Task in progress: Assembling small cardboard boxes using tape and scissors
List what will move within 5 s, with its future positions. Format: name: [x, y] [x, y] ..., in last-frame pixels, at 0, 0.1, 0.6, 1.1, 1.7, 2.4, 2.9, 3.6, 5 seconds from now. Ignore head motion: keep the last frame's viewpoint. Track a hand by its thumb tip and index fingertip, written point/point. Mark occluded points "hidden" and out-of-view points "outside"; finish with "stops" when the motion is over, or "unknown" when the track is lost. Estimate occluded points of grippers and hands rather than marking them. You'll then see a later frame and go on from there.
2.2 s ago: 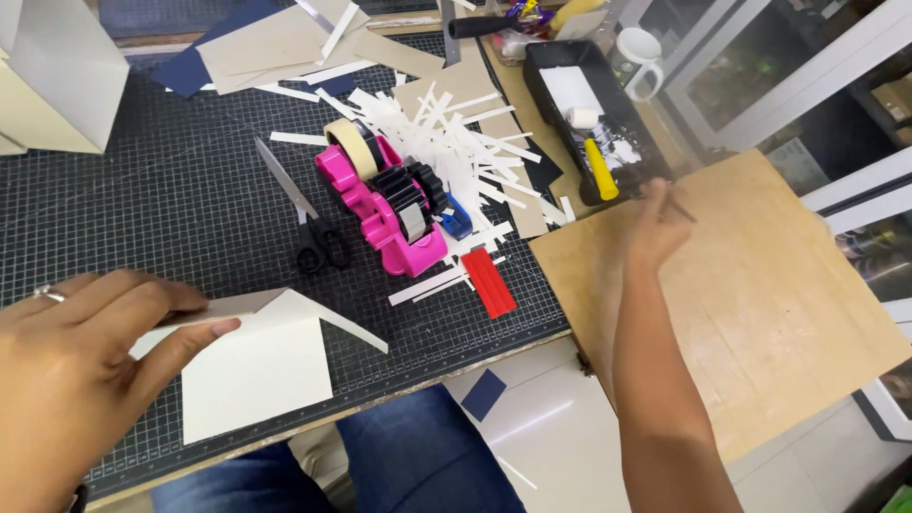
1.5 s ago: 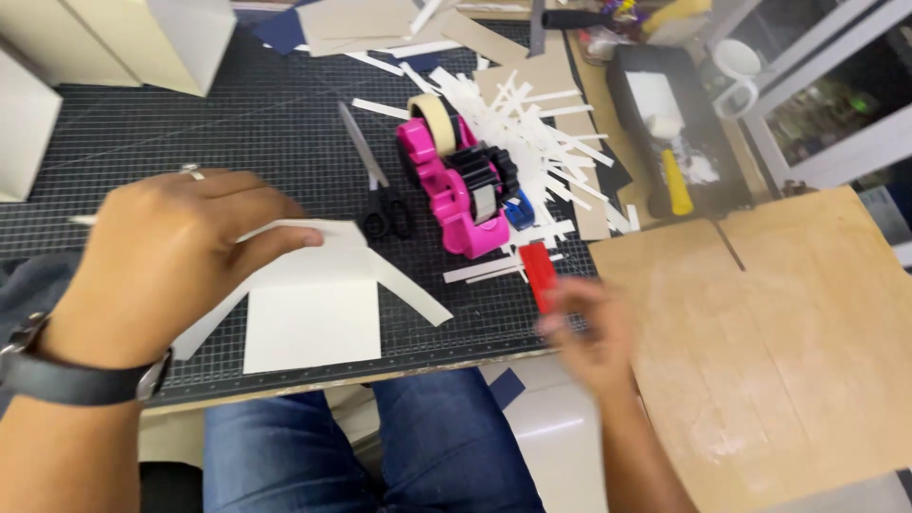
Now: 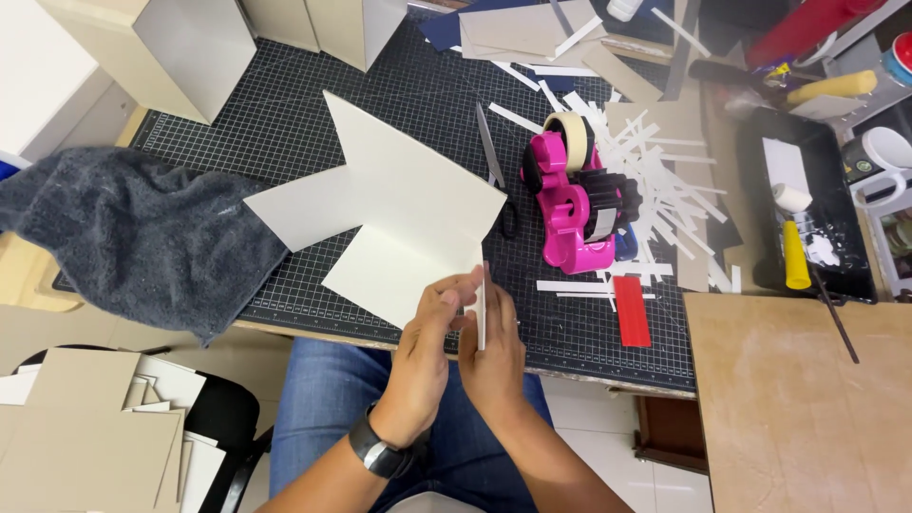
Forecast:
beige and white cardboard box blank: [388, 221] [388, 223] [390, 217] [411, 217] [413, 217] [416, 247] [412, 273] [383, 220] [386, 224]
left hand: [449, 295]/[482, 275] [448, 308]/[481, 290] [436, 363]/[483, 348] [222, 267]/[200, 240] [222, 269]/[196, 271] [439, 195]/[477, 168] [427, 229]/[467, 238] [401, 275]/[459, 240] [410, 294]/[461, 247]
right hand: [472, 322]/[484, 271] [470, 320]/[486, 272] [470, 316]/[482, 274] [469, 316]/[478, 285] [459, 325]/[493, 271] [467, 369]/[489, 302] [439, 357]/[486, 283] [425, 337]/[495, 238] [426, 329]/[493, 237]

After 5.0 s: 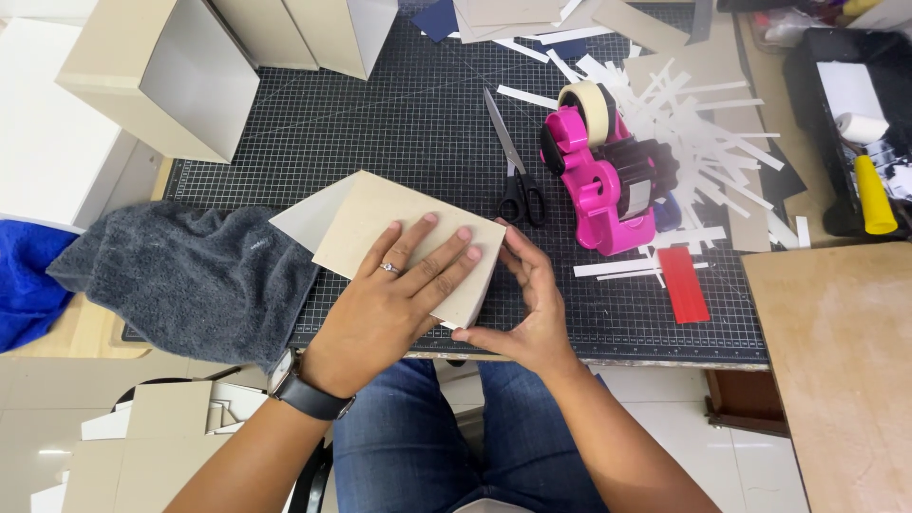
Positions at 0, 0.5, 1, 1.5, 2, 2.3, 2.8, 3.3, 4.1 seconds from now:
beige and white cardboard box blank: [399, 239] [400, 239] [398, 242] [413, 254] [404, 256] [407, 257] [379, 231] [229, 154] [96, 248]
left hand: [435, 305]/[478, 252] [434, 312]/[479, 253] [440, 308]/[477, 254] [378, 287]/[383, 219] [289, 260]/[328, 254] [298, 185]/[388, 229] [325, 262]/[351, 210] [135, 242]/[177, 236] [80, 313]/[45, 304]
right hand: [456, 340]/[511, 235] [456, 340]/[512, 235] [457, 339]/[510, 237] [460, 341]/[509, 237] [469, 352]/[505, 236] [492, 354]/[504, 234] [569, 272]/[585, 213] [690, 230]/[686, 239] [519, 213]/[544, 200]

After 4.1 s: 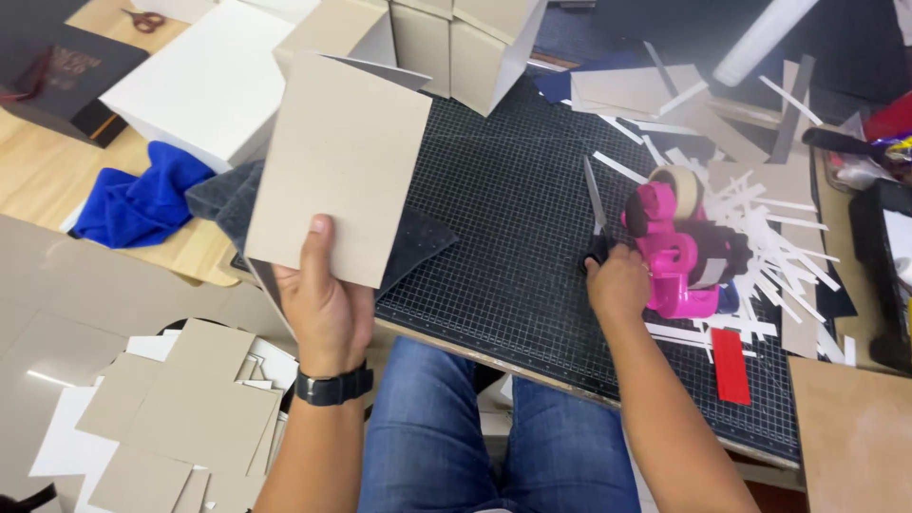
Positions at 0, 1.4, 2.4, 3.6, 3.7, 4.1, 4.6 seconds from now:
beige and white cardboard box blank: [339, 171] [429, 262] [501, 283] [516, 278] stops
black-handled scissors: [600, 228] [612, 205] [727, 256] [592, 342] [592, 342] [592, 335] [590, 327]
left hand: [311, 214]/[291, 200] [453, 334]/[432, 291] [584, 287]/[636, 170] [585, 270]/[606, 116] [587, 270]/[606, 116] [577, 267]/[605, 117] [578, 267]/[604, 121]
right hand: [589, 261]/[614, 255] [510, 270]/[537, 254] [639, 327]/[652, 324] [572, 417]/[630, 394] [574, 414]/[630, 394] [573, 403]/[630, 402] [566, 397]/[628, 387]

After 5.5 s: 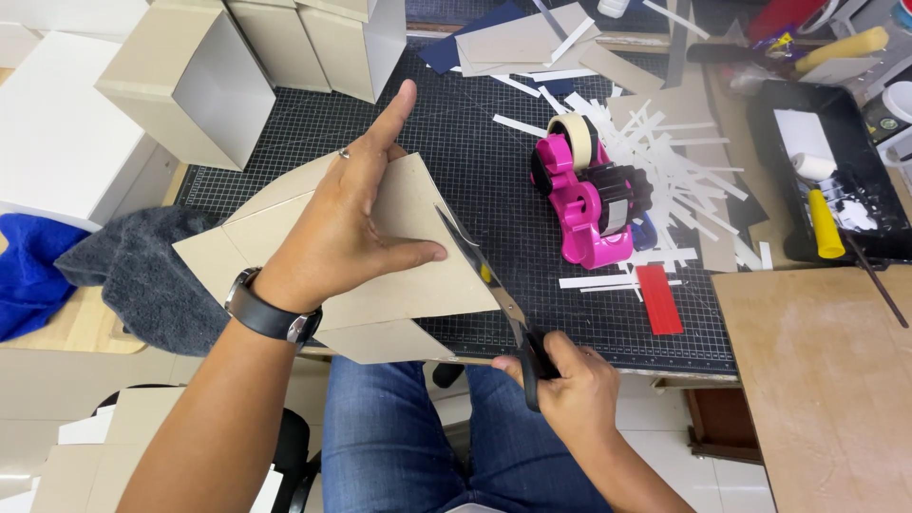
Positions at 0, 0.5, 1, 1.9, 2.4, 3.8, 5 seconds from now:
beige and white cardboard box blank: [370, 288] [376, 298] [380, 302] [342, 267] [323, 275] [289, 329] [402, 242]
black-handled scissors: [504, 299] [505, 298] [500, 290] [542, 282] [713, 263] [690, 268] [690, 268]
left hand: [448, 255]/[404, 95] [458, 268]/[421, 121] [459, 268]/[425, 134] [460, 272]/[426, 149] [451, 294]/[411, 123] [310, 454]/[281, 299] [403, 149]/[438, 145]
right hand: [496, 366]/[552, 365] [487, 368]/[547, 355] [486, 359]/[545, 358] [509, 353]/[543, 357] [693, 313]/[733, 322] [354, 291]/[336, 289] [521, 362]/[509, 264]

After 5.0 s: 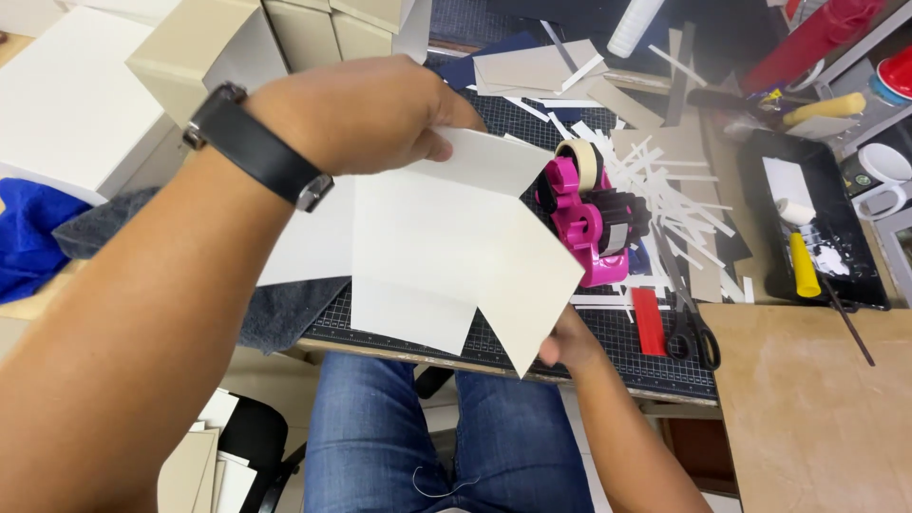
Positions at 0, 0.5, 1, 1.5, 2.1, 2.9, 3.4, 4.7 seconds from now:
left hand: [438, 153]/[469, 154] [451, 166]/[486, 156] [416, 254]/[454, 235] [427, 266]/[468, 236] [438, 263]/[463, 231] [438, 279]/[472, 252] [433, 280]/[468, 258] [455, 313]/[470, 260]
right hand: [521, 368]/[514, 275] [515, 323]/[525, 233] [450, 331]/[510, 235] [475, 334]/[516, 252] [442, 324]/[502, 230] [447, 323]/[503, 234] [445, 324]/[502, 235] [448, 323]/[492, 275]

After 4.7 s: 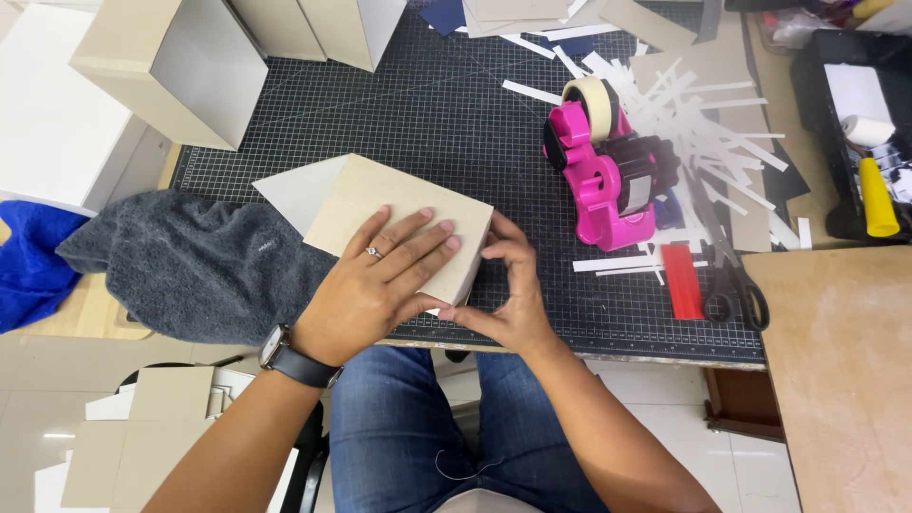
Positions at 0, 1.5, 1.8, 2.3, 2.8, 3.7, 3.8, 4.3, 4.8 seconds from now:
left hand: [447, 302]/[457, 242] [448, 312]/[458, 245] [445, 314]/[458, 245] [446, 309]/[457, 245] [451, 308]/[459, 251] [447, 313]/[457, 254] [446, 312]/[458, 253] [448, 311]/[460, 252] [439, 300]/[454, 263]
right hand: [444, 311]/[486, 254] [448, 314]/[479, 255] [445, 314]/[480, 255] [444, 314]/[479, 256] [444, 314]/[479, 257] [443, 326]/[468, 281] [446, 316]/[467, 290] stops

